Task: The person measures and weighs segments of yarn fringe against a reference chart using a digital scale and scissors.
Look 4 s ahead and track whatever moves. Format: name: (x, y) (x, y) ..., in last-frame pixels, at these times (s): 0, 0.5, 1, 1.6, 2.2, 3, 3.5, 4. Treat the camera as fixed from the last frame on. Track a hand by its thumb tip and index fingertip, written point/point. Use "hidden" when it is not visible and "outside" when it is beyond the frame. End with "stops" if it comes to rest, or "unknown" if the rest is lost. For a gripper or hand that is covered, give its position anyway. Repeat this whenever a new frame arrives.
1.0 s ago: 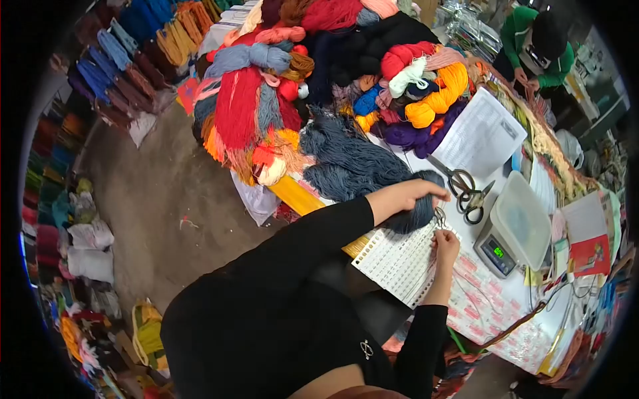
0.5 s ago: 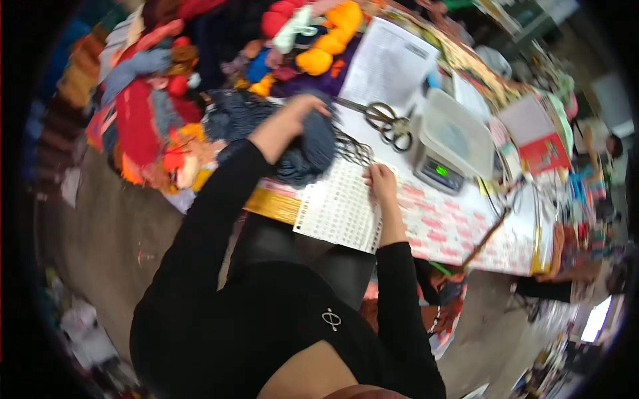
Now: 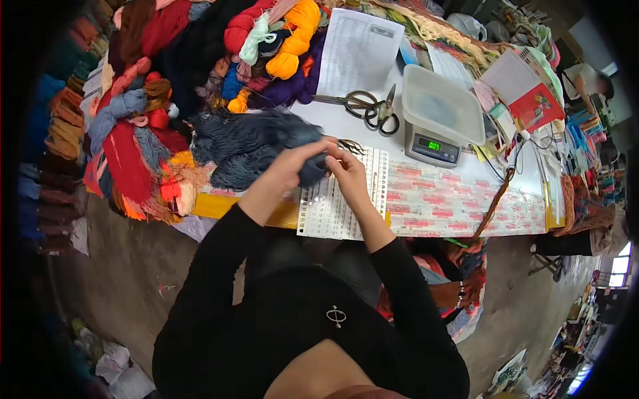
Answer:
blue-gray yarn skein: (262, 148) (268, 151) (266, 148) (279, 152) (278, 152) stops
left hand: (323, 141)/(332, 143) (335, 141)/(347, 148) (307, 119)/(310, 133) (348, 139)/(354, 143) (359, 158)/(360, 161) (324, 126)/(325, 126) (329, 139)/(337, 142) (326, 135)/(333, 146)
right hand: (334, 157)/(330, 155) (339, 157)/(335, 160) (415, 156)/(411, 154) (387, 159)/(384, 159) (367, 158)/(366, 161) (368, 159)/(365, 164) (347, 161)/(343, 160) (381, 161)/(376, 159)

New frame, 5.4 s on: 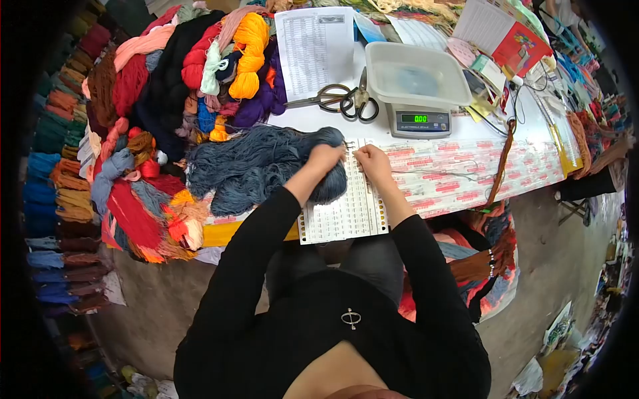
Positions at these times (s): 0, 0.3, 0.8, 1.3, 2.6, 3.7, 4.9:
blue-gray yarn skein: (266, 166) (263, 165) (222, 153) (61, 152) outside (191, 343) (201, 284)
left hand: (343, 146)/(343, 156) (343, 149)/(348, 150) (183, 98)/(186, 97) unknown
right hand: (357, 153)/(358, 155) (357, 150)/(355, 155) (359, 152)/(357, 158) (355, 152)/(354, 156) (179, 349)/(175, 343) (242, 332)/(236, 325) (229, 240)/(227, 226)

